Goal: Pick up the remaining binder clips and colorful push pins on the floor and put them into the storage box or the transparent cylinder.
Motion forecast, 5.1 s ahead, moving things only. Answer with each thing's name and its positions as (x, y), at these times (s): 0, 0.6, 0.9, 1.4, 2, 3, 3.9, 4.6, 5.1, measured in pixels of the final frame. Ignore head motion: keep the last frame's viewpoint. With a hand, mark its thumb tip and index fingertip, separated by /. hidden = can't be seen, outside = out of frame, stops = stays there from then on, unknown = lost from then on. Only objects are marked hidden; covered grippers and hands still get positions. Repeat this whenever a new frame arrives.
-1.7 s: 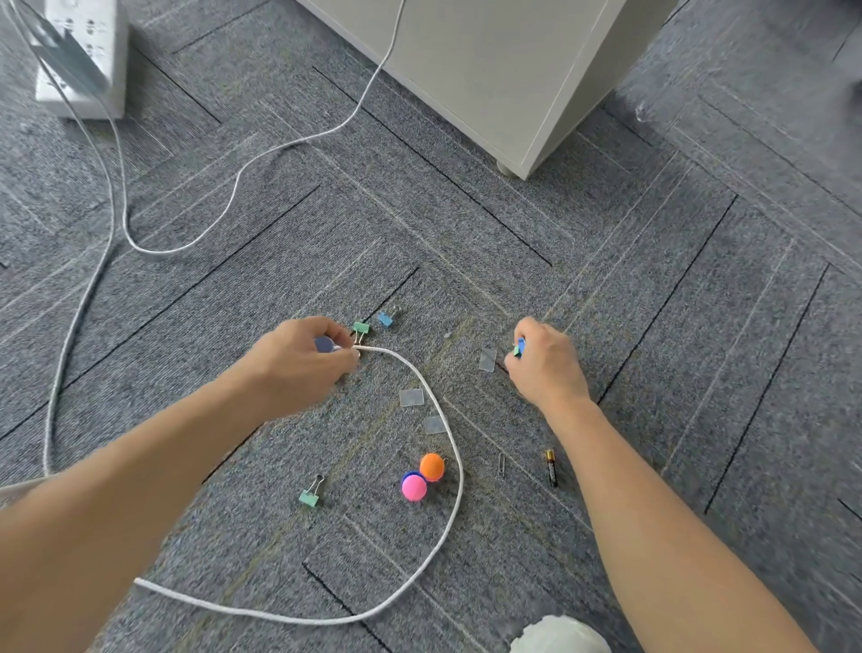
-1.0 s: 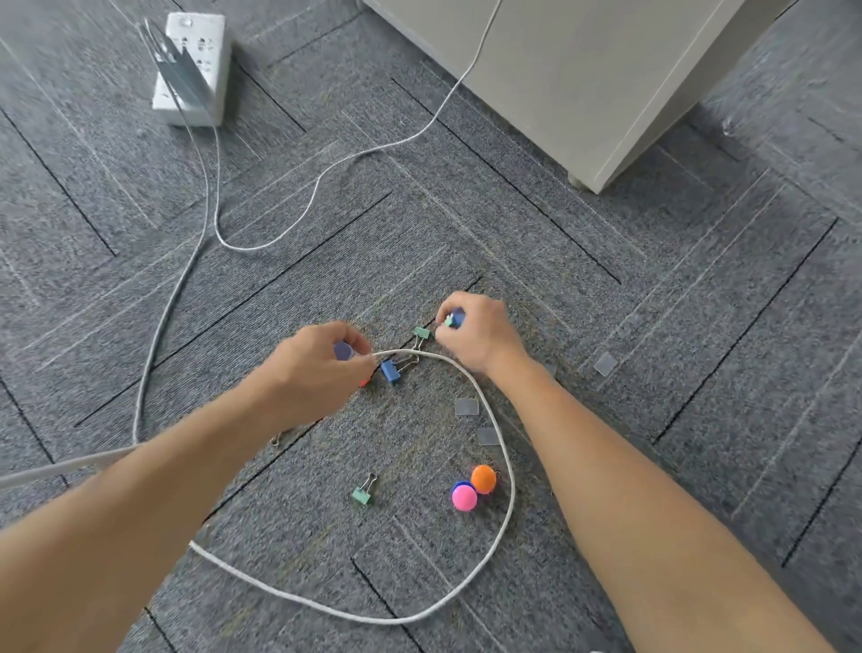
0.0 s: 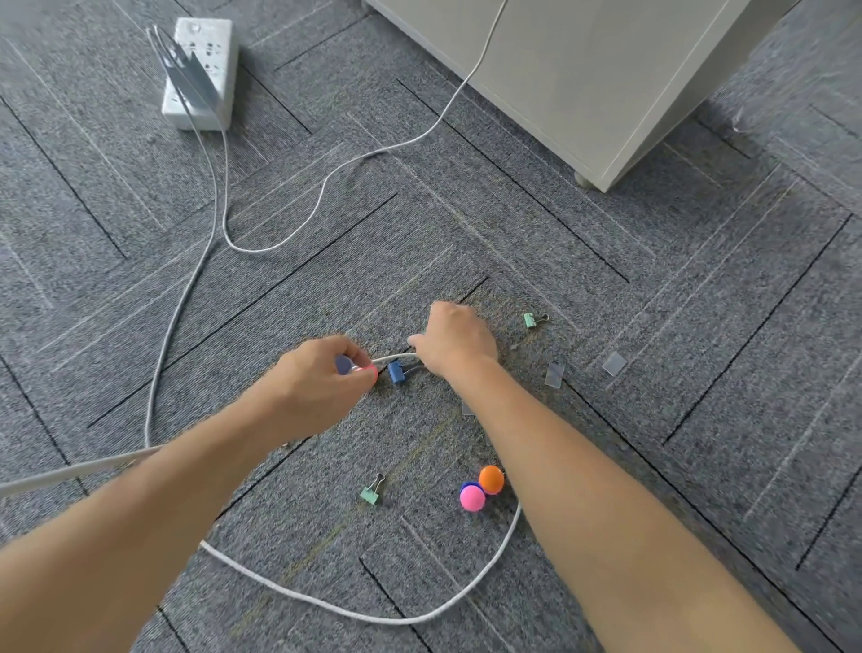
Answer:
small lavender stapler: (343, 365) (343, 369) (351, 365) (351, 367) (477, 379) hidden hidden hidden hidden
bunch of binder clips: (528, 318) (568, 309) (546, 318) (552, 342) hidden hidden hidden hidden hidden
green binder clip: (529, 320) (529, 320) (530, 319) (538, 302) hidden hidden hidden hidden hidden
left hand: (380, 366)/(373, 370) (379, 369)/(373, 375) (385, 366)/(381, 372) (384, 369)/(381, 373) (577, 243)/(570, 301) unknown
right hand: (412, 335)/(435, 327) (540, 303)/(547, 297) (525, 327)/(538, 315) (522, 311)/(531, 323) unknown

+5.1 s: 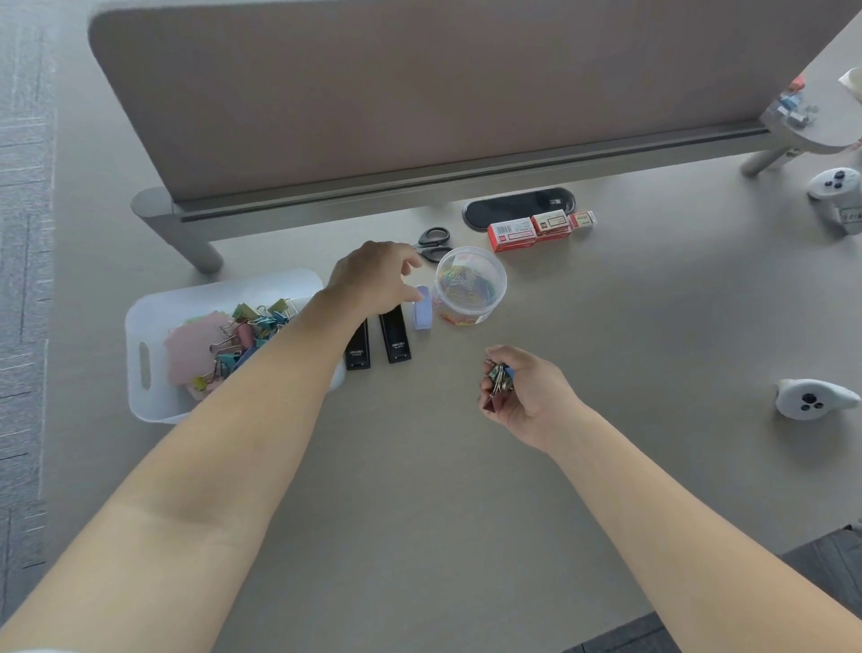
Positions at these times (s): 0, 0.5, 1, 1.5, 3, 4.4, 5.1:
bunch of binder clips: (500, 381) (278, 325) hidden hidden hidden hidden hidden
left hand: (419, 290)/(416, 264) (241, 346)/(243, 340) (273, 392)/(258, 377) (579, 641)/(562, 612) (482, 511)/(482, 500) (480, 583)/(479, 593) (473, 547)/(464, 540)
right hand: (481, 360)/(487, 360) (251, 291)/(271, 303) (280, 299)/(296, 319) (639, 595)/(638, 609) (500, 565)/(508, 565) (544, 600)/(554, 598) (527, 576)/(526, 581)

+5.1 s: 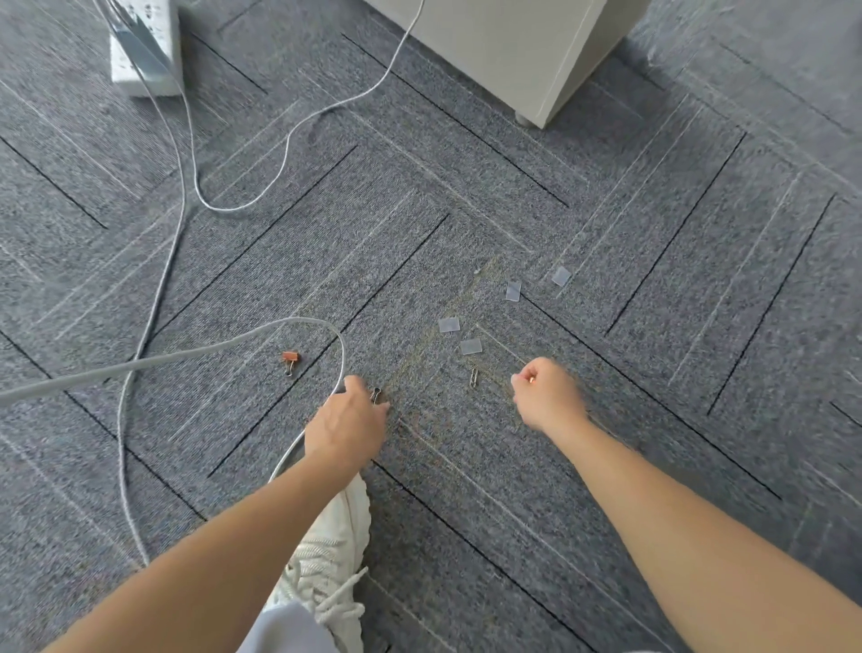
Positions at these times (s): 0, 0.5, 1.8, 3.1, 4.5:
orange-red binder clip: (291, 358) (291, 358) (270, 352) hidden hidden
black and gold battery: hidden hidden hidden (488, 392) (466, 369)
left hand: (382, 397)/(360, 397) (374, 413)/(363, 432) (303, 369)/(285, 379) (422, 410)/(407, 398) (453, 366)/(451, 369)
right hand: (517, 373)/(520, 383) (517, 376)/(521, 393) (465, 371)/(477, 382) (495, 376)/(492, 368) (487, 362)/(482, 368)

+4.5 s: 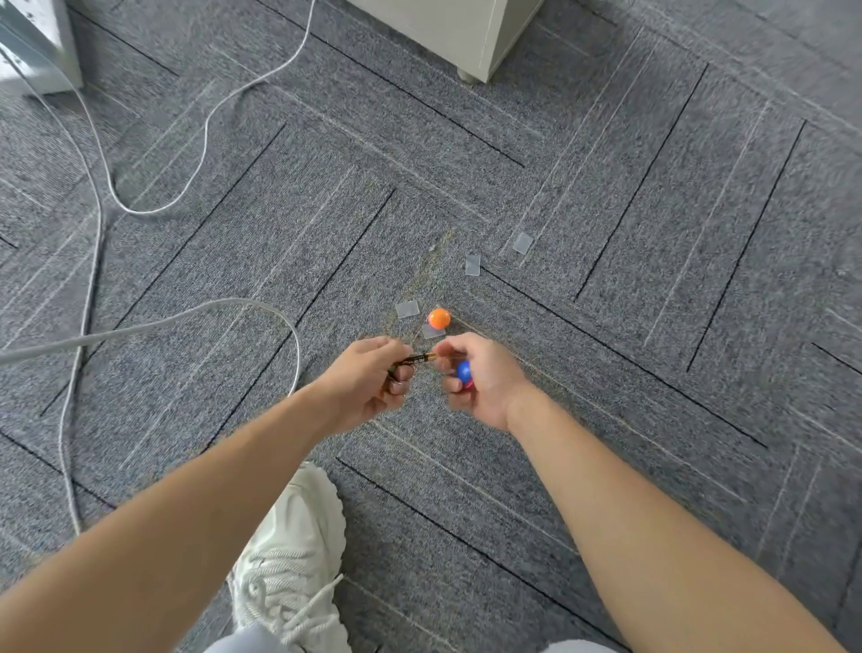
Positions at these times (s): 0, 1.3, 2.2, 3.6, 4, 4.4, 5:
orange round push pin: (439, 318) (505, 256) hidden hidden hidden hidden hidden
pink round push pin: (467, 385) (503, 265) hidden hidden hidden hidden hidden
blue round push pin: (465, 370) (500, 275) hidden hidden hidden hidden hidden
strip of staples: (432, 333) (432, 333) (432, 333) (436, 331) (461, 302) (513, 241) hidden
strip of staples: (523, 242) hidden (524, 241) (520, 237) (502, 245) (572, 228) hidden
left hand: (410, 354)/(407, 358) (397, 304)/(382, 329) (413, 309)/(397, 299) (430, 329)/(413, 333) (436, 327)/(422, 337) (527, 256)/(507, 276) unknown
right hand: (447, 346)/(442, 353) (495, 253)/(491, 250) (517, 232)/(534, 247) (514, 241)/(539, 250) (490, 255)/(503, 258) (562, 211)/(560, 260) unknown

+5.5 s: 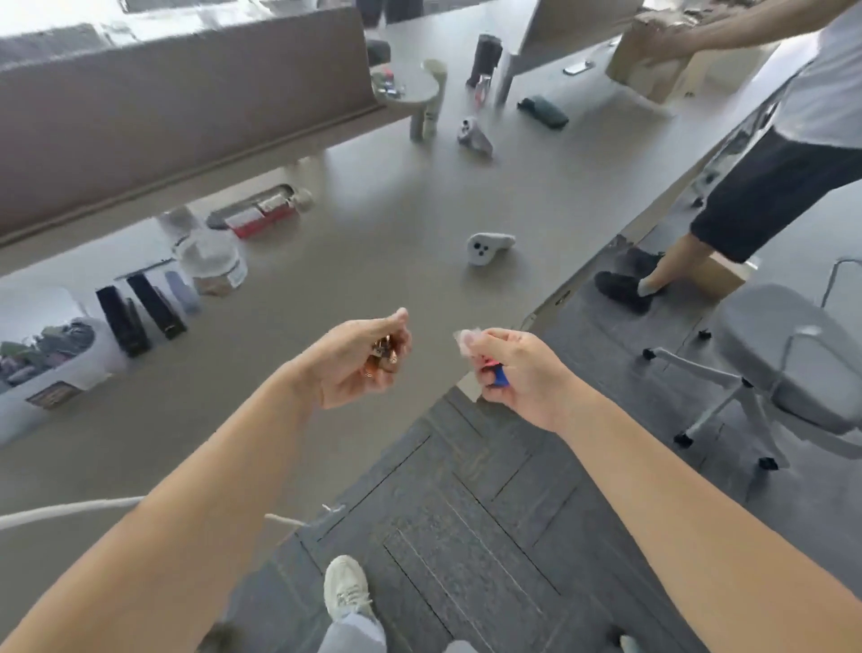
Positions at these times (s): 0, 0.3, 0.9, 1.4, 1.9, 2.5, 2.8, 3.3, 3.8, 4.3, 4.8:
orange round push pin: hidden (408, 262) (128, 265) (11, 325) hidden hidden hidden hidden hidden hidden hidden
pink round push pin: (489, 364) (416, 278) (154, 285) (97, 317) (44, 347) stops
blue round push pin: (498, 377) (424, 293) (169, 297) (128, 324) (90, 347) stops
pink and orange push pin: hidden (257, 303) (3, 422) hidden hidden outside stops
black and gold battery: hidden hidden (15, 411) hidden hidden outside stops
strip of staples: (466, 341) (386, 250) (103, 258) outside outside (20, 297) (42, 295) (95, 297) (72, 303) (76, 314) (231, 262)
left hand: (410, 316)/(403, 340) (290, 251)/(283, 262) outside (2, 362)/outside outside (24, 300)/(22, 279) (43, 298)/(31, 267) (97, 299)/(89, 290) (69, 309)/(74, 309) (78, 322)/(73, 315) (161, 293)/(165, 298)
right hand: (460, 339)/(480, 355) (392, 247)/(395, 255) (115, 260)/(114, 265) (1, 302)/outside outside/(21, 318) (3, 287)/(25, 310) (44, 287)/(40, 303) (85, 293)/(95, 286) (60, 298)/(58, 299) (67, 311)/(81, 309) (240, 265)/(241, 262)

